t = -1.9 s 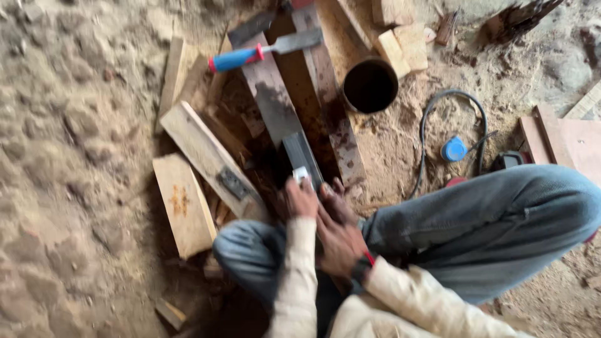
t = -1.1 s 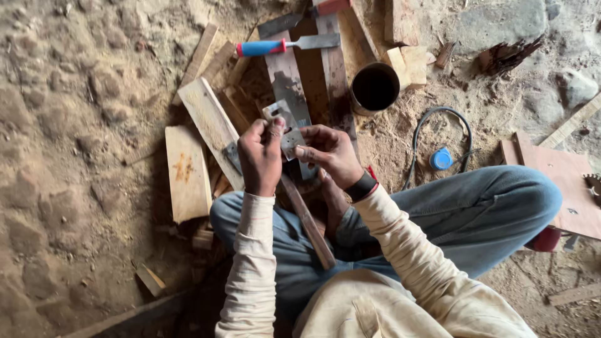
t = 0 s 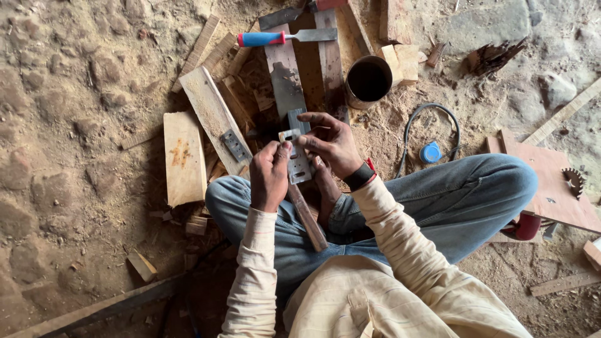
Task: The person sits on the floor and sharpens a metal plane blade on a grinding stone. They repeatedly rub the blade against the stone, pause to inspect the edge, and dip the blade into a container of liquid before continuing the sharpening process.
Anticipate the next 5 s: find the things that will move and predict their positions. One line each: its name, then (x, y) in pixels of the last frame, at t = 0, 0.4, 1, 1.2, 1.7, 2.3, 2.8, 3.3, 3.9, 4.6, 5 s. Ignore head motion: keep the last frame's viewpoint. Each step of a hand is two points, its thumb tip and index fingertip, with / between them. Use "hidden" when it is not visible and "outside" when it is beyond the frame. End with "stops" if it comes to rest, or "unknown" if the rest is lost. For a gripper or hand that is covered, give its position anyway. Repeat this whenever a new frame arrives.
slotted metal plane blade: (295, 157) (301, 165) (282, 203) (277, 206) (275, 200) (298, 152) (363, 116) (370, 120) (378, 123) (375, 121) (336, 129)
round metal can: (368, 82) (368, 82) (368, 82) (368, 82) (365, 97) (368, 109) (372, 131) (375, 130) (377, 135) (387, 133) (390, 136)
left hand: (287, 142)/(288, 158) (293, 152)/(291, 165) (271, 187)/(277, 193) (269, 191)/(275, 196) (275, 194)/(276, 194) (300, 151)/(297, 148) (366, 125)/(361, 127) (371, 134)/(368, 129) (364, 129)/(368, 136) (396, 123)/(390, 120) (329, 127)/(330, 127)
right hand: (300, 140)/(300, 117) (306, 138)/(306, 119) (360, 96)/(362, 90) (360, 94)/(361, 91) (377, 87)/(387, 70) (388, 111)/(390, 110) (387, 134)/(393, 126) (386, 143)/(400, 123) (395, 143)/(402, 128) (402, 140)/(403, 132) (416, 129)/(423, 132)

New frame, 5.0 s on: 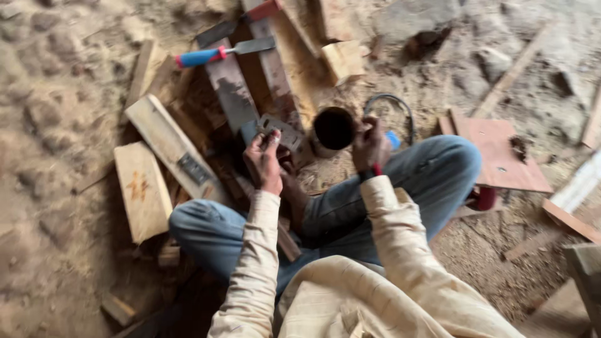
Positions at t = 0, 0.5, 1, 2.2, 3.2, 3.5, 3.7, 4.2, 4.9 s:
slotted metal plane blade: (281, 133) (250, 144) (245, 147) (258, 166) (249, 167) (255, 173) (257, 176) (263, 185) (252, 177)
left hand: (274, 133)/(275, 133) (250, 136)/(247, 142) (237, 139)/(243, 139) (252, 148)/(250, 165) (242, 152)/(242, 170) (247, 155)/(248, 168) (251, 161)/(249, 175) (258, 172)/(255, 180) (250, 173)/(254, 182)
right hand: (354, 121)/(363, 122) (271, 139)/(271, 119) (271, 159)/(268, 154) (261, 139)/(260, 138) (266, 170)/(262, 168) (259, 155)/(261, 154) (262, 155)/(262, 156) (267, 163)/(268, 166) (268, 184)/(269, 183)

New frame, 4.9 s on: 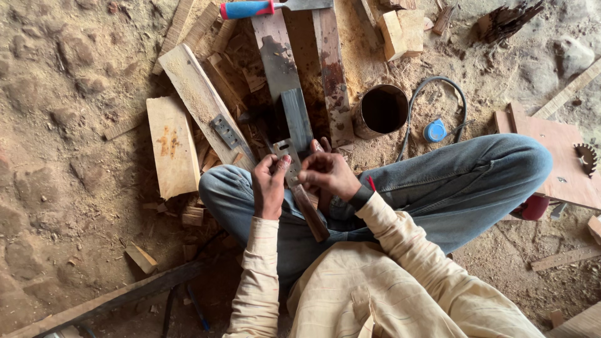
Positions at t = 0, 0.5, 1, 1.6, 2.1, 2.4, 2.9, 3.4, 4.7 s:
slotted metal plane blade: (288, 162) (281, 143) (289, 125) (289, 127) (285, 112) (295, 124) (293, 130) (286, 119) (287, 119)
left hand: (287, 158)/(289, 168) (279, 136)/(279, 143) (289, 121)/(282, 128) (287, 109)/(282, 121) (286, 105)/(281, 115) (296, 110)/(290, 117) (291, 115)/(287, 124) (288, 112)/(283, 121) (289, 114)/(283, 117)
right hand: (304, 172)/(304, 170) (308, 167)/(306, 151) (294, 170)/(292, 139) (290, 160)/(291, 132) (288, 157)/(290, 125) (287, 155)/(294, 116) (286, 161)/(290, 129) (281, 157)/(288, 132) (282, 159)/(289, 135)

